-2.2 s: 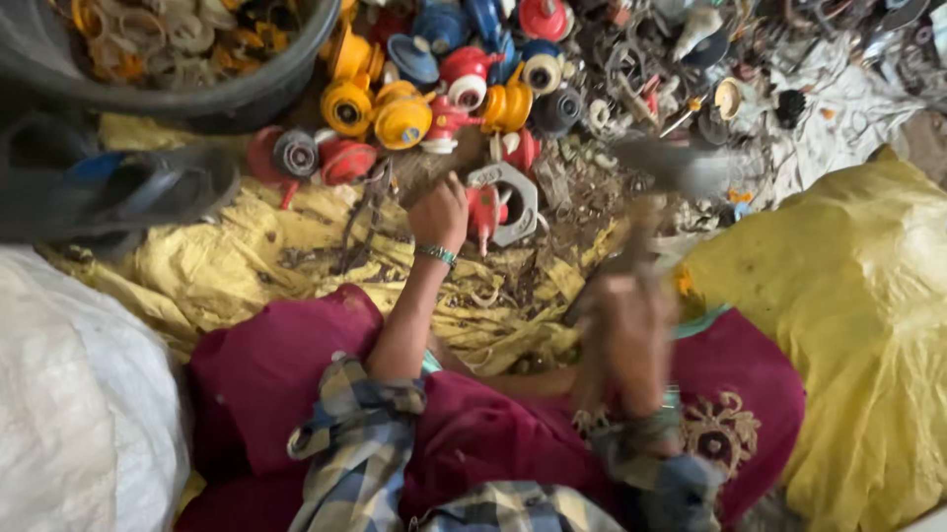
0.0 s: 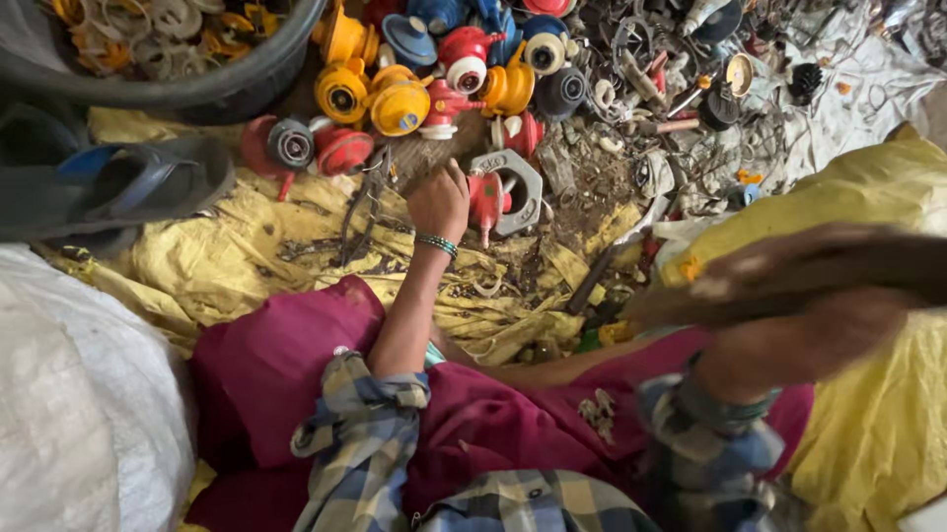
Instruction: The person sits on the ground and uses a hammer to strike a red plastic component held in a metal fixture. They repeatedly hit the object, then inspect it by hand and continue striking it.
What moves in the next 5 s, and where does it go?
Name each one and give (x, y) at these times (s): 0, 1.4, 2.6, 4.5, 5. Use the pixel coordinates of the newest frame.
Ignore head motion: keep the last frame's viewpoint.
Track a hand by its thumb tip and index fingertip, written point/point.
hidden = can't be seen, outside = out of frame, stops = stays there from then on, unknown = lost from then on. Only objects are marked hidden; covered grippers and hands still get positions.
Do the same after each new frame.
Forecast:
wooden-handled hammer: (843, 273) (543, 270) (514, 282) (832, 283) (600, 252)
red gas regulator: (485, 201) (466, 198) (451, 212) (483, 197) (479, 196)
left hand: (454, 161)/(449, 182) (437, 154)/(433, 174) (428, 172)/(426, 185) (453, 160)/(448, 167) (453, 160)/(448, 167)
right hand: (815, 295)/(798, 274) (543, 273)/(535, 293) (501, 298)/(504, 303) (783, 312)/(765, 271) (596, 291)/(585, 298)

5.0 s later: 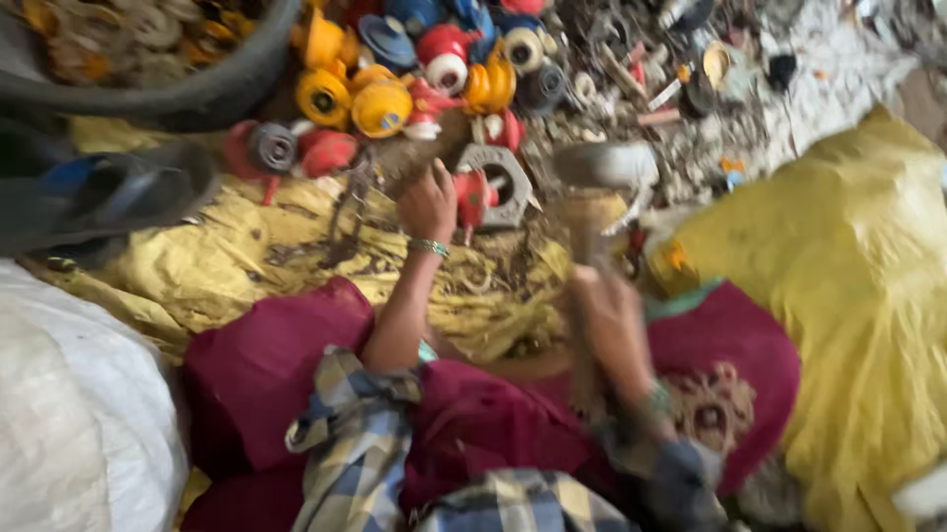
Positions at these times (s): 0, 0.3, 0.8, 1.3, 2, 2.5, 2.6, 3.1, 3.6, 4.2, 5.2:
wooden-handled hammer: (592, 244) (803, 263) (811, 208) (538, 260) (560, 263) (532, 273) (532, 269) (533, 278) stops
red gas regulator: (471, 197) (474, 198) (477, 191) (470, 150) (450, 154) (437, 147) (433, 148) (403, 141) (398, 165) (429, 175) (517, 267)
left hand: (443, 162)/(439, 169) (443, 162)/(438, 170) (445, 158)/(440, 173) (437, 151)/(433, 160) (482, 199)/(451, 144) (441, 193)/(417, 142) (436, 191)/(411, 138) (423, 177)/(421, 119) (388, 154)/(373, 147) (435, 207)/(441, 141) (498, 256)/(500, 239)
right hand: (590, 283)/(579, 291) (755, 269)/(725, 247) (770, 269)/(746, 234) (543, 274)/(543, 291) (544, 272)/(527, 286) (489, 288)/(477, 286) (486, 282)/(478, 278) (447, 261)/(451, 250) (438, 249)/(438, 243) (450, 259)/(452, 249) (539, 267)/(515, 252)

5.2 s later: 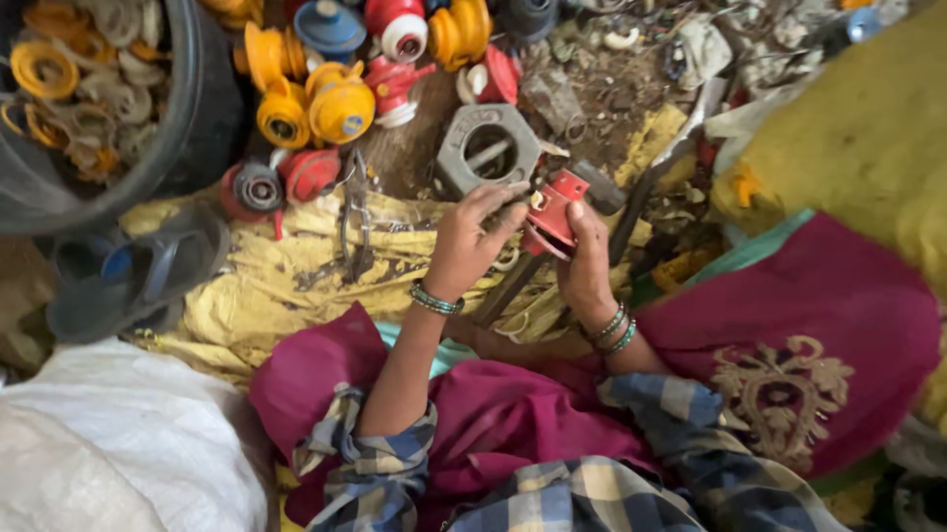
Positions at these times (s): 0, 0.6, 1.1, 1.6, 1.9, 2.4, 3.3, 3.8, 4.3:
red gas regulator: (555, 210) (547, 227) (540, 234) (546, 226) (536, 233) (546, 227) (564, 212) (561, 211) (551, 215)
small metal pin: (534, 198) (521, 208) (520, 210) (520, 211) (520, 212) (520, 212) hidden hidden hidden
left hand: (521, 210)/(521, 188) (522, 217)/(511, 213) (508, 209)/(497, 228) (520, 218)/(515, 200) (511, 201)/(495, 212) (522, 222)/(521, 201) (394, 162)/(406, 186) (396, 165)/(403, 168) (413, 160)/(324, 133)
right hand: (579, 206)/(552, 191) (554, 231)/(556, 203) (534, 240)/(551, 204) (553, 227)/(557, 200) (539, 237)/(547, 204) (557, 224)/(551, 204) (592, 199)/(565, 187) (587, 199)/(559, 191) (579, 201)/(551, 194)

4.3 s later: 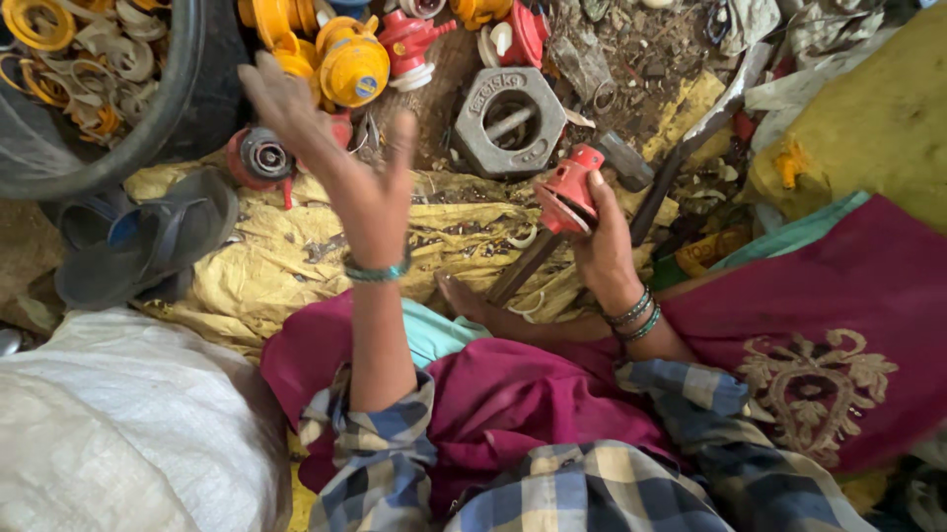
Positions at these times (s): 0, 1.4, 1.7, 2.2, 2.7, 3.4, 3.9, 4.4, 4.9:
wooden-handled hammer: (550, 239) (550, 239) (550, 239) (550, 239) (550, 239) (577, 211) (615, 180) (670, 42) (682, 21)
red gas regulator: (570, 191) (554, 194) (541, 178) (511, 181) (546, 146) (482, 109) (472, 100) (480, 108) (477, 101)
left hand: (428, 128)/(334, 95) (559, 234)/(528, 158) (532, 175)/(519, 149) (472, 140)/(499, 140) (551, 192)/(542, 160) (514, 144)/(470, 103) (479, 116)/(458, 80) (480, 108)/(470, 95) (469, 94)/(475, 73)
right hand: (601, 177)/(571, 169) (560, 202)/(578, 162) (590, 174)/(559, 172) (546, 203)/(525, 201) (558, 189)/(544, 180) (543, 210)/(549, 211) (612, 151)/(598, 158) (665, 100)/(681, 111) (658, 79)/(670, 84)

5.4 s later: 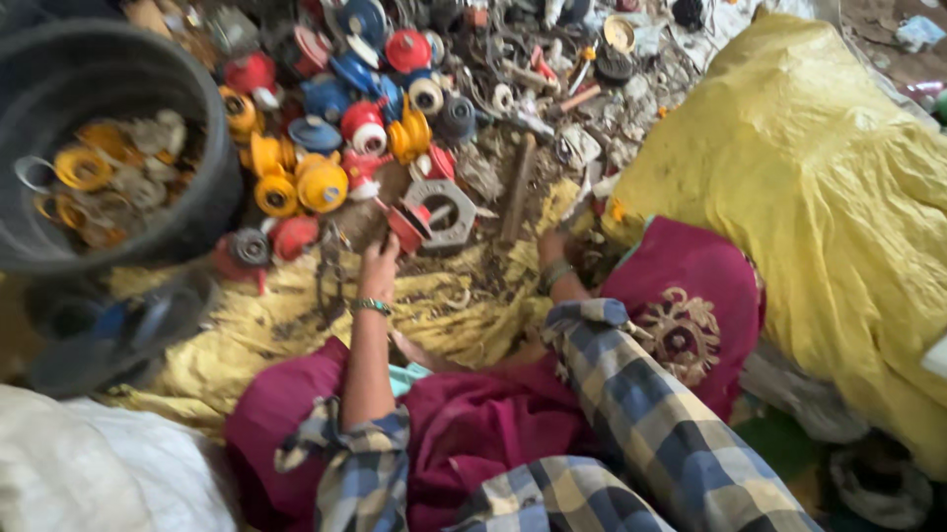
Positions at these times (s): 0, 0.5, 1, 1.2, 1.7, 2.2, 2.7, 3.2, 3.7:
red gas regulator: (408, 226) (406, 224) (416, 217) (417, 216) (422, 221) (417, 223) (420, 191) (373, 278) (366, 276)
long machete knife: (582, 199) (562, 201) (469, 169) (417, 175) (421, 223) (418, 224) (421, 179) (423, 222) (499, 187)
left hand: (396, 221)/(400, 211) (397, 217)/(397, 209) (402, 217)/(402, 207) (403, 216)/(401, 206) (409, 218)/(408, 205) (335, 207)/(337, 200) (377, 213)/(382, 197) (356, 222)/(350, 223) (362, 235)/(357, 236)
right hand: (526, 202)/(527, 208) (535, 202)/(531, 208) (481, 261)/(491, 228) (467, 275)/(479, 232) (471, 295)/(470, 253) (478, 290)/(468, 245) (474, 281)/(475, 238) (473, 300)/(469, 258) (479, 258)/(488, 247)

